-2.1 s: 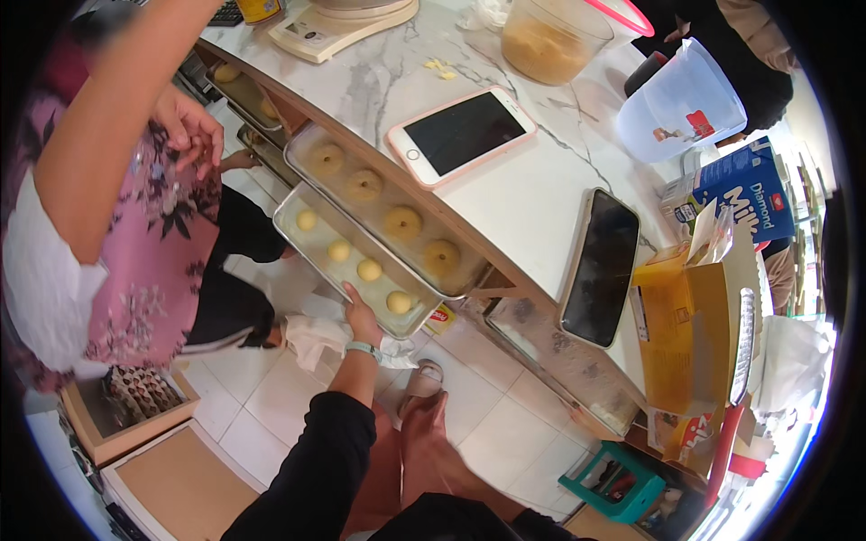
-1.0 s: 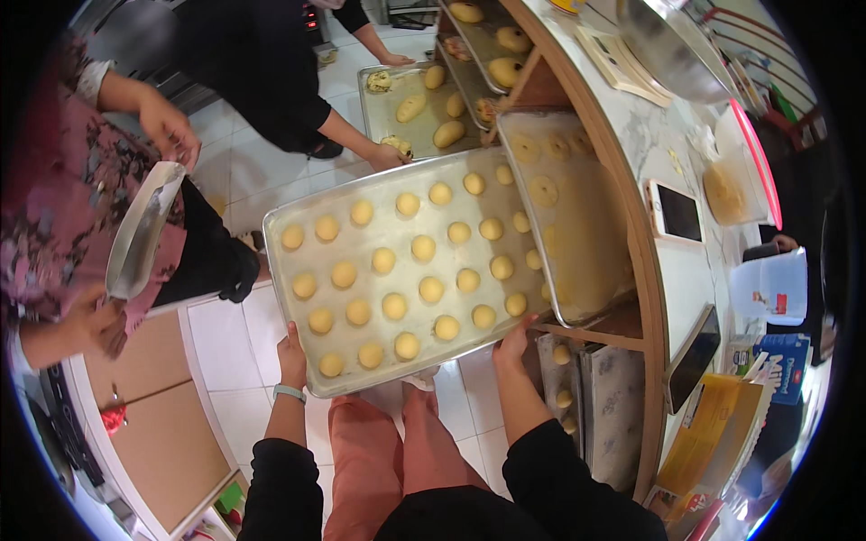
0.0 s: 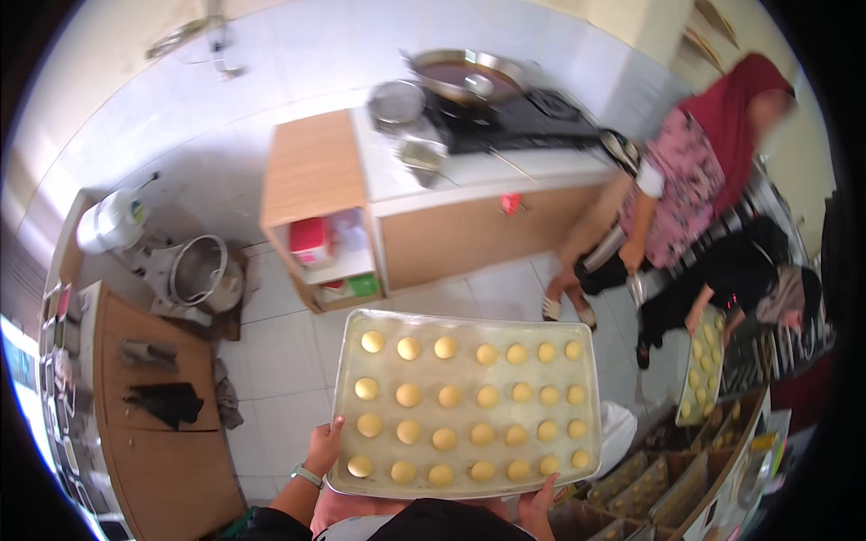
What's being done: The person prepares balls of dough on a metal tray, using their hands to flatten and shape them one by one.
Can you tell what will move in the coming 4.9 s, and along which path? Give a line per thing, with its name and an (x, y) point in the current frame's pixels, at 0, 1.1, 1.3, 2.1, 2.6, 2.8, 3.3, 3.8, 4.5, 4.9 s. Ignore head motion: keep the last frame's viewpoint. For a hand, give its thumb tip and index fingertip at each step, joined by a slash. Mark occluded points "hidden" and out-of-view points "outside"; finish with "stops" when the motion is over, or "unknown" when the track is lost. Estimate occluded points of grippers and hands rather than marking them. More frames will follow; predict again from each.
metal baking tray of dough balls: (467, 403) (423, 322) (428, 308) (428, 227) (354, 226) (340, 230) (352, 189) stops
yellow dough ball: (360, 467) (392, 443) (427, 430) (507, 305) (449, 273) (431, 286) (441, 268) stops
yellow dough ball: (369, 425) (365, 411) (392, 402) (468, 309) (409, 290) (389, 303) (394, 272) stops
yellow dough ball: (367, 388) (337, 390) (360, 389) (434, 319) (380, 313) (359, 326) (356, 291) stops
yellow dough ball: (372, 342) (307, 357) (322, 362) (384, 327) (335, 337) (316, 349) (311, 310) stops
left hand: (338, 416)/(340, 437) (342, 427)/(365, 429) (373, 421)/(391, 419) (331, 342)/(356, 330) (291, 364)/(325, 347) (270, 375)/(300, 360) (271, 313)/(286, 301) (404, 245)/(439, 251) (377, 250)/(399, 252) (377, 237)/(412, 243)
right hand: (558, 470)/(545, 458) (524, 322)/(517, 337) (507, 363)/(494, 370) (533, 297)/(532, 306) (484, 264)/(487, 265) (481, 216)/(481, 209) (501, 220)/(501, 213) (410, 284)/(409, 254) (501, 207)/(500, 192) (422, 290)/(434, 252)

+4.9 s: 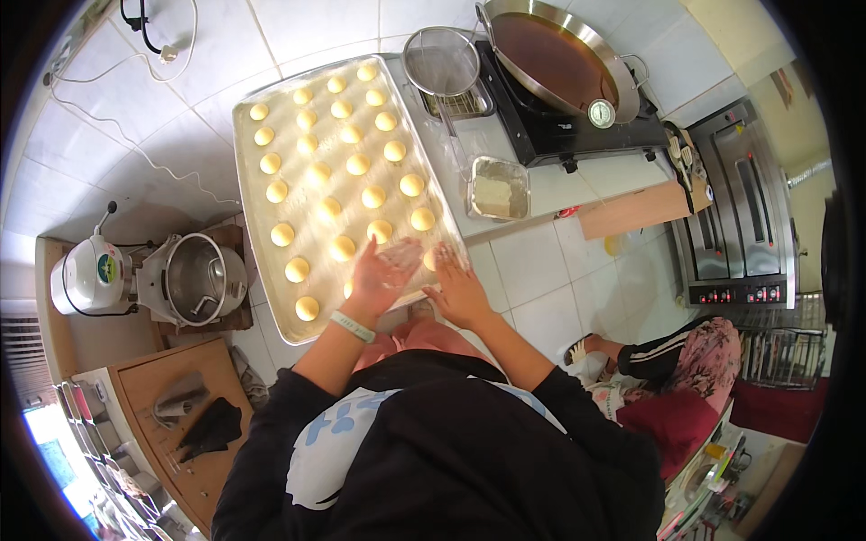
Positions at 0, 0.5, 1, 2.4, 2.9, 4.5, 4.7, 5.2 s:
yellow dough ball: (433, 258) (438, 250) (453, 246) (449, 219) (454, 235) (430, 252) (433, 249) (445, 227)
left hand: (377, 236)/(412, 243) (297, 282)/(318, 271) (313, 273)/(332, 263) (438, 224)/(445, 224) (433, 219)/(433, 209) (428, 225)/(430, 235) (429, 227)/(431, 233) (430, 220)/(431, 213)
right hand: (422, 290)/(434, 252) (419, 287)/(428, 247) (472, 258)/(464, 247) (448, 238)/(452, 214) (450, 225)/(449, 206) (438, 242)/(434, 218) (438, 239)/(433, 215) (447, 231)/(448, 204)

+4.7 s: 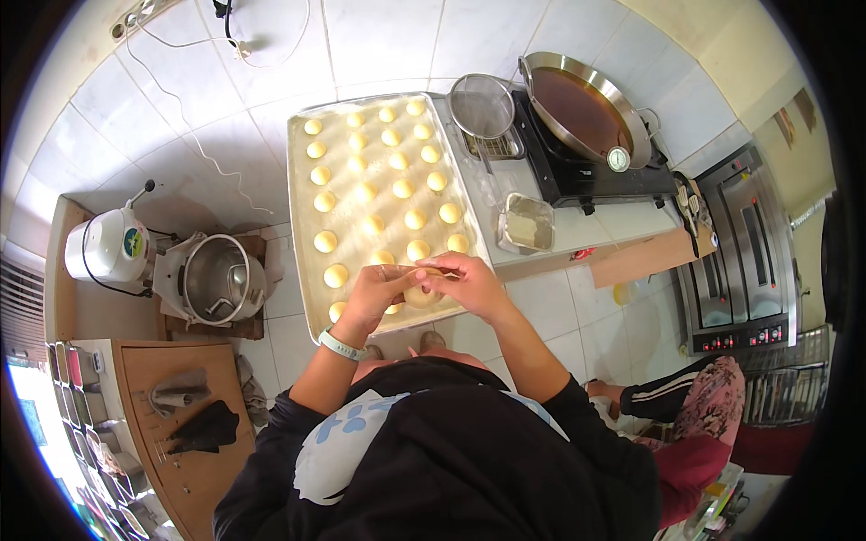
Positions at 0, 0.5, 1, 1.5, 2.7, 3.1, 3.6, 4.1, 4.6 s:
yellow dough ball: (421, 288) (429, 269) (430, 273) (429, 278) (432, 287) (467, 283) stops
left hand: (419, 273)/(421, 278) (419, 266)/(419, 259) (426, 262)/(426, 259) (425, 262)/(428, 266) (429, 269)/(433, 277) (369, 270)/(378, 270) (354, 300)/(365, 300) (397, 275)/(435, 278) (307, 341)/(332, 320)
right hand: (428, 283)/(421, 262) (435, 275)/(434, 250) (440, 273)/(433, 253) (437, 273)/(431, 254) (434, 282)/(428, 269) (464, 284)/(462, 275) (524, 218)/(522, 216) (454, 294)/(447, 268) (430, 327)/(412, 293)

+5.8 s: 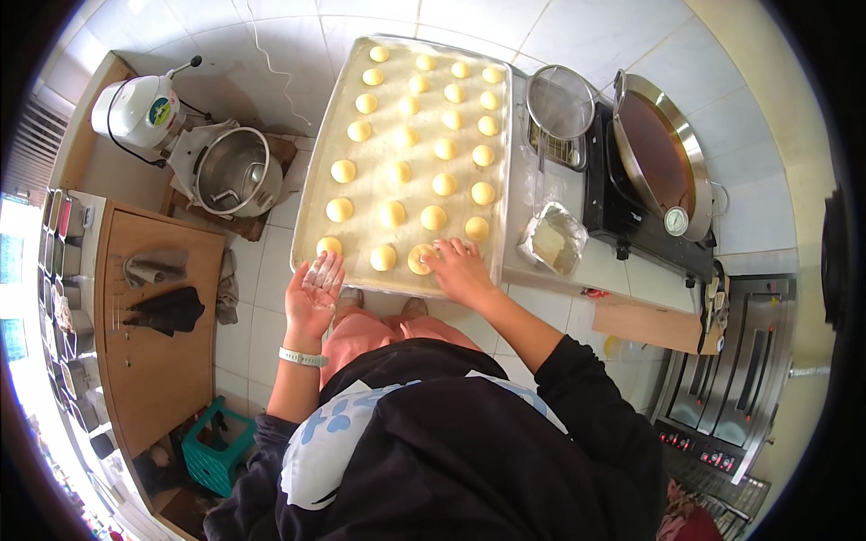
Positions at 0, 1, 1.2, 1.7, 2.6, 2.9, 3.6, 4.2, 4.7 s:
yellow dough ball: (422, 258) (401, 226) (402, 226) (366, 222) (365, 262) (396, 268) (469, 275) (439, 265) (425, 263)
left hand: (306, 264)/(326, 252) (402, 232)/(412, 236) (404, 231)/(411, 228) (365, 214)/(375, 207) (373, 236)/(385, 244) (400, 243)/(407, 250) (459, 247)/(459, 253) (398, 240)/(398, 243) (321, 270)/(330, 272)
right hand: (439, 271)/(428, 258) (406, 252)/(415, 233) (417, 232)/(425, 214) (384, 228)/(389, 209) (382, 259)/(389, 239) (410, 263)/(415, 245) (477, 269)/(472, 250) (435, 264)/(432, 251) (521, 227)/(521, 218)

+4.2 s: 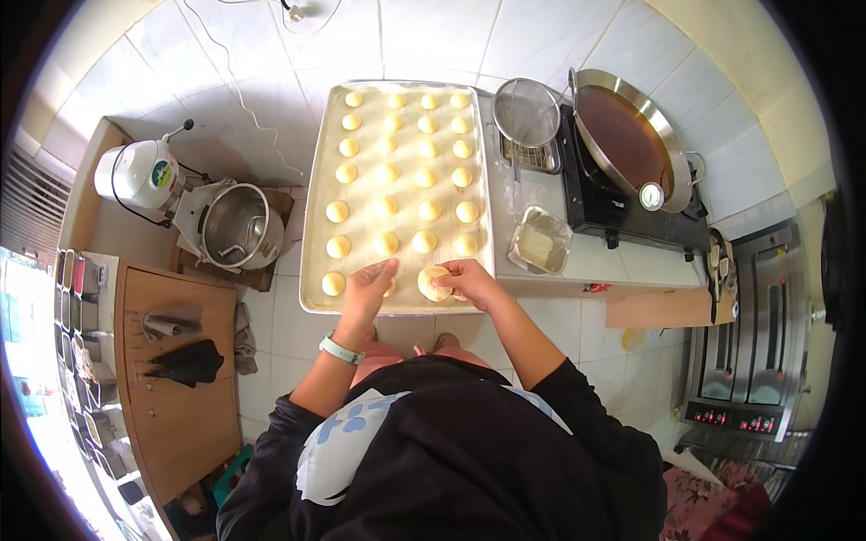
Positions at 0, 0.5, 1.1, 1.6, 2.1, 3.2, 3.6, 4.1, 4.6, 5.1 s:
yellow dough ball: (388, 288) (388, 288) (388, 288) (379, 288) (384, 288) (381, 289) (364, 272) (386, 257) (388, 262) (406, 272)
left hand: (393, 266)/(395, 270) (328, 304)/(338, 305) (373, 282)/(411, 291) (255, 323)/(286, 307) (272, 344)/(289, 328) (363, 299)/(379, 303) (365, 266)/(374, 277) (378, 255)/(381, 243) (382, 253)/(388, 247) (401, 256)/(411, 256)
right hand: (432, 284)/(428, 273) (507, 236)/(506, 228) (455, 283)/(457, 260) (379, 320)/(374, 282) (386, 317)/(381, 277) (387, 300)/(388, 282) (378, 290)/(378, 269) (397, 256)/(394, 238) (401, 262)/(400, 246) (415, 268)/(412, 250)

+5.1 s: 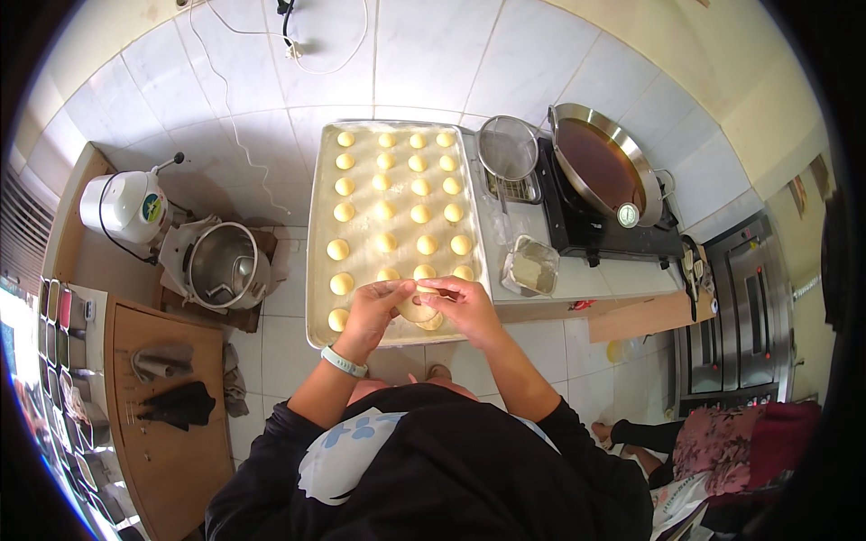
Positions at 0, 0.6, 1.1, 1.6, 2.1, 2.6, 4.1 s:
yellow dough ball: (417, 303) (427, 305) (427, 311) (394, 311) (384, 317) (384, 313) hidden
left hand: (411, 288)/(417, 288) (419, 289)/(426, 292) (421, 293)/(424, 301) (376, 301)/(374, 301) (319, 335)/(319, 331) (414, 340)/(395, 307) (251, 401)/(265, 385)
right hand: (427, 298)/(421, 282) (440, 298)/(435, 285) (435, 301)/(429, 286) (395, 311)/(389, 299) (458, 259)/(452, 252) (525, 261)/(525, 263) (364, 323)/(350, 317)

